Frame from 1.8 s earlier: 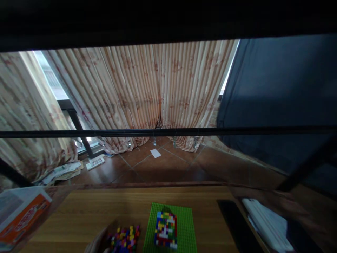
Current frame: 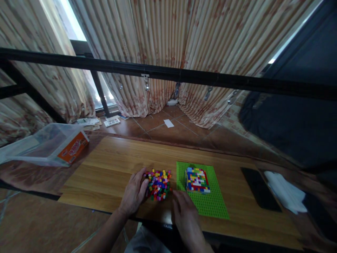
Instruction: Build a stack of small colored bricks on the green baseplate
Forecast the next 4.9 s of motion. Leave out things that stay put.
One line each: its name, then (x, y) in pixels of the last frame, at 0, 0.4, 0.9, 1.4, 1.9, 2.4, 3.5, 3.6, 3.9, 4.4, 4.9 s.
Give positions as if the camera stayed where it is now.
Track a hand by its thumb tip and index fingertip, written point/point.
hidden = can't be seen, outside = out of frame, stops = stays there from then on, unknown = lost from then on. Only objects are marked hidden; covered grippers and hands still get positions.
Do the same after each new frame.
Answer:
small orange-red brick: hidden (171, 186) (202, 186) (206, 169) (204, 168) (203, 168) hidden hidden hidden hidden hidden
small green brick: hidden hidden hidden hidden hidden hidden (167, 197) (170, 197) (168, 196) (194, 187) (208, 175)
right hand: (177, 202)/(172, 194) (173, 191)/(168, 191) (203, 190)/(200, 187) (207, 170)/(205, 170) (204, 169)/(202, 169) (204, 170)/(201, 171) (170, 198)/(165, 200) (173, 200)/(168, 199) (171, 199)/(168, 198) (196, 191)/(194, 185) (209, 177)/(207, 175)

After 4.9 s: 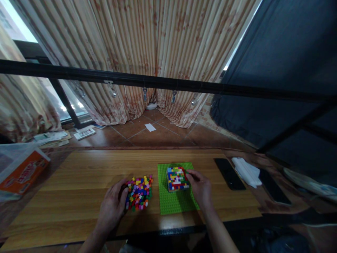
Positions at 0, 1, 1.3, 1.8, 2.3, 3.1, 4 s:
small pale pink brick: hidden hidden hidden hidden hidden (144, 207) (168, 188)
right hand: (187, 174)/(186, 173) (184, 170)/(183, 166) (186, 167)/(185, 166) (181, 166)/(179, 168) (188, 164)/(184, 165) (148, 207)/(144, 210) (171, 191)/(166, 187)

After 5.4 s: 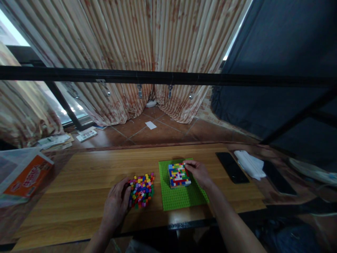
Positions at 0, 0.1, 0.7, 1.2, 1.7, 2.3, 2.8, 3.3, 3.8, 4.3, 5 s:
small pink brick: hidden hidden hidden hidden hidden hidden (149, 202) (157, 199) (191, 169) (186, 165) (185, 164)
right hand: (184, 165)/(183, 164) (183, 165)/(182, 164) (189, 167)/(189, 165) (147, 209)/(143, 211) (152, 206)/(150, 206) (152, 204)/(148, 206) (152, 204)/(148, 208) (159, 199)/(155, 203) (192, 171)/(189, 170) (188, 166)/(187, 158) (189, 161)/(190, 157)

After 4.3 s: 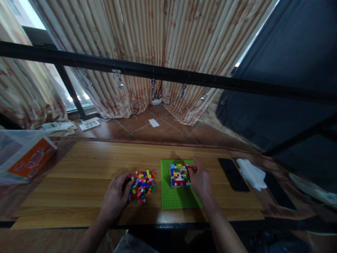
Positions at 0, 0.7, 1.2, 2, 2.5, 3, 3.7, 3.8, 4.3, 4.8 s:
right hand: (190, 168)/(190, 159) (192, 163)/(193, 159) (187, 163)/(186, 162) (183, 172)/(181, 167) (153, 195)/(147, 193) (148, 193)/(144, 192) (188, 173)/(189, 171) (188, 172)/(189, 170) (188, 170)/(189, 170) (186, 168)/(188, 169)

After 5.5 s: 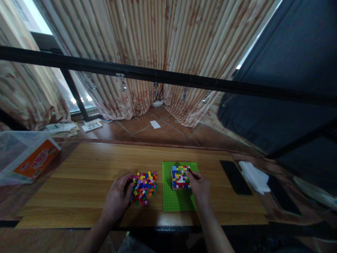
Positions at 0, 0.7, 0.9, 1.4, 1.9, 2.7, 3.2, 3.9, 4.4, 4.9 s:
small black brick: hidden hidden hidden hidden hidden hidden (135, 189) (190, 180) (189, 171) (189, 171)
left hand: (133, 183)/(133, 176) (127, 185)/(133, 175) (128, 185)/(134, 175) (128, 187)/(133, 176) (127, 185)/(132, 176) (131, 185)/(135, 187) (130, 187)/(132, 189) (133, 188)/(135, 187) stops
right hand: (187, 171)/(188, 173) (138, 190)/(133, 187) (134, 186)/(130, 186) (142, 181)/(138, 183) (139, 185)/(134, 185) (134, 188)/(132, 190) (137, 191)/(135, 189) (191, 182)/(191, 179) (191, 174)/(191, 172) (191, 173)/(192, 172)

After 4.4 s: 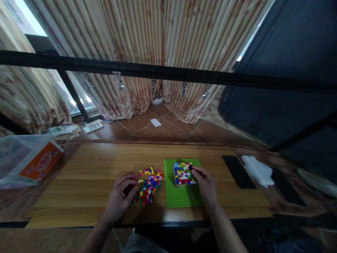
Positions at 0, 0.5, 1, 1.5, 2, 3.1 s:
right hand: (193, 170)/(193, 168) (192, 169)/(193, 168) (192, 169)/(193, 168) (194, 165)/(193, 166) (190, 164)/(190, 165) (145, 189)/(141, 192)

